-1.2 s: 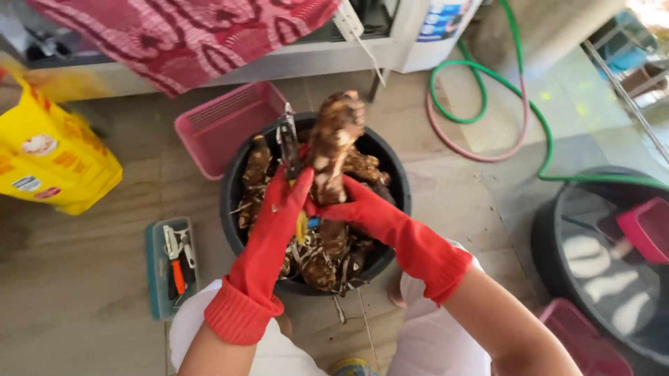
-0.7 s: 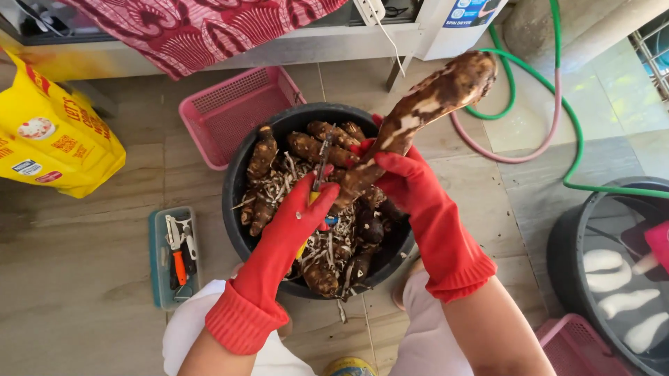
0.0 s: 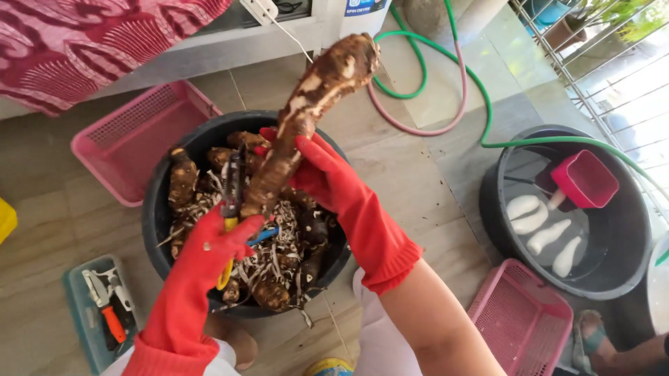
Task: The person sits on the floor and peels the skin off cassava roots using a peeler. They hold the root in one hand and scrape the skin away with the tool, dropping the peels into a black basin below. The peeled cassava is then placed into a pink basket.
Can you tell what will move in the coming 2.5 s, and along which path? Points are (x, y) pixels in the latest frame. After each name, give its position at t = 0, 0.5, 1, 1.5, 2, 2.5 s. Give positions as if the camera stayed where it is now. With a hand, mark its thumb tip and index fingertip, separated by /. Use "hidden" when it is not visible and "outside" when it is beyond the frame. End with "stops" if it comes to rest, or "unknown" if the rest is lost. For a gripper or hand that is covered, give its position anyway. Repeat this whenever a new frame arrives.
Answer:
long brown cassava root: (303, 115) (314, 143) (331, 143) (326, 156) (314, 157) (295, 163)
yellow-handled metal peeler: (231, 214) (210, 202) (226, 193) (225, 190) (191, 216) (192, 218)
left hand: (267, 218)/(257, 200) (210, 202)/(211, 194) (224, 194)/(203, 158) (239, 182)/(203, 156) (179, 189)/(171, 176) (168, 191)/(164, 169)
right hand: (296, 143)/(284, 124) (298, 162)/(296, 126) (292, 156)/(305, 126) (284, 164)/(300, 139) (303, 145)/(307, 147) (309, 145)/(306, 154)

